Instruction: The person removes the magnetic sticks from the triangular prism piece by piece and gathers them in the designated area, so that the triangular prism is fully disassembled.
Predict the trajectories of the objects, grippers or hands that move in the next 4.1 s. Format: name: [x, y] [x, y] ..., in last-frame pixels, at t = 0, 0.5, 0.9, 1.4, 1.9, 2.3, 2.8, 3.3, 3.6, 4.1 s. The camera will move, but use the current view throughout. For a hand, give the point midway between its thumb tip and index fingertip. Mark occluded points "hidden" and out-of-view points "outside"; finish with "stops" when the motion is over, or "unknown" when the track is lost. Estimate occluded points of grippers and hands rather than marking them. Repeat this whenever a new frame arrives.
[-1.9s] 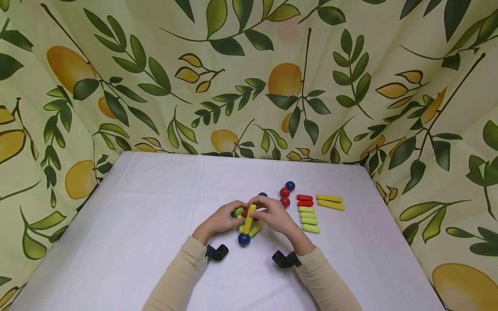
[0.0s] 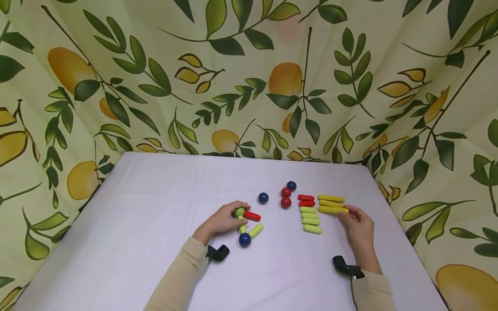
right hand: [348, 210] [351, 214] [354, 212] [352, 207] [335, 205] [290, 210] [253, 227] [257, 231] stops

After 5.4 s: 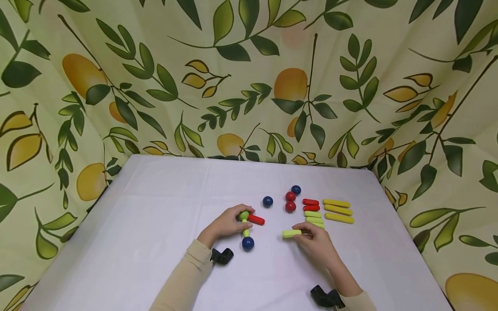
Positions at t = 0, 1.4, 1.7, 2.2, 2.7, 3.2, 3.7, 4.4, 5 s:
short lime green magnetic stick: [292, 233] [319, 239] stops
short red magnetic stick: [256, 219] [256, 219] [256, 219] [256, 219] [256, 219] [257, 219] [257, 220] [258, 217] [267, 217]
right hand: [297, 235] [327, 238] [314, 234] [282, 222] [263, 216] [259, 221] [261, 222] [263, 219] [272, 219]

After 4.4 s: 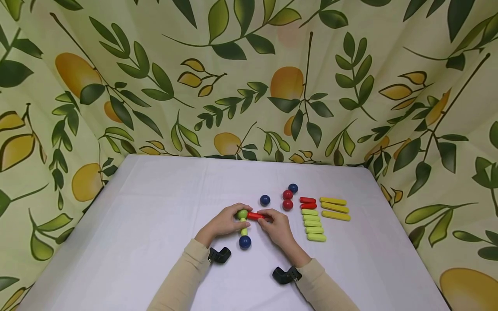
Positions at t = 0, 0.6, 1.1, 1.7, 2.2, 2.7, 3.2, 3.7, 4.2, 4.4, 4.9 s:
short red magnetic stick: [255, 216] [264, 215] [303, 235] [319, 248] stops
dark blue magnetic ball: [244, 242] [244, 242] [244, 242] [244, 242] [244, 242] [244, 242] [244, 242] [244, 242] [247, 241] [249, 240] [260, 236]
right hand: [260, 217] [270, 217] [309, 237] [325, 251] [328, 248] [329, 243] [290, 245] [250, 242] [248, 242] [250, 241] [260, 238]

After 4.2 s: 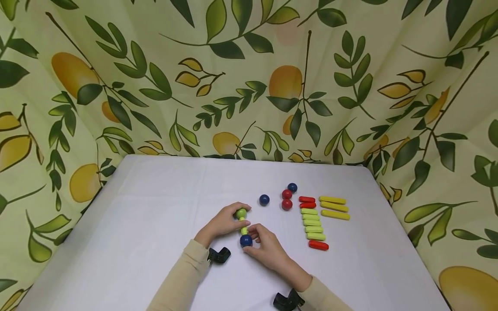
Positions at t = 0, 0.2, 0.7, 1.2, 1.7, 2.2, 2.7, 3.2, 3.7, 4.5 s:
dark blue magnetic ball: [246, 241] [249, 240] [259, 236] [268, 226] [270, 223] [273, 210] [273, 210] stops
short lime green magnetic stick: [244, 228] [245, 228] [249, 227] [254, 223] [251, 223] [251, 221] [251, 220] [251, 222] [254, 222] [277, 224]
right hand: [247, 241] [250, 241] [260, 237] [266, 227] [270, 223] [272, 210] [273, 209] [259, 224] [258, 226] [283, 227]

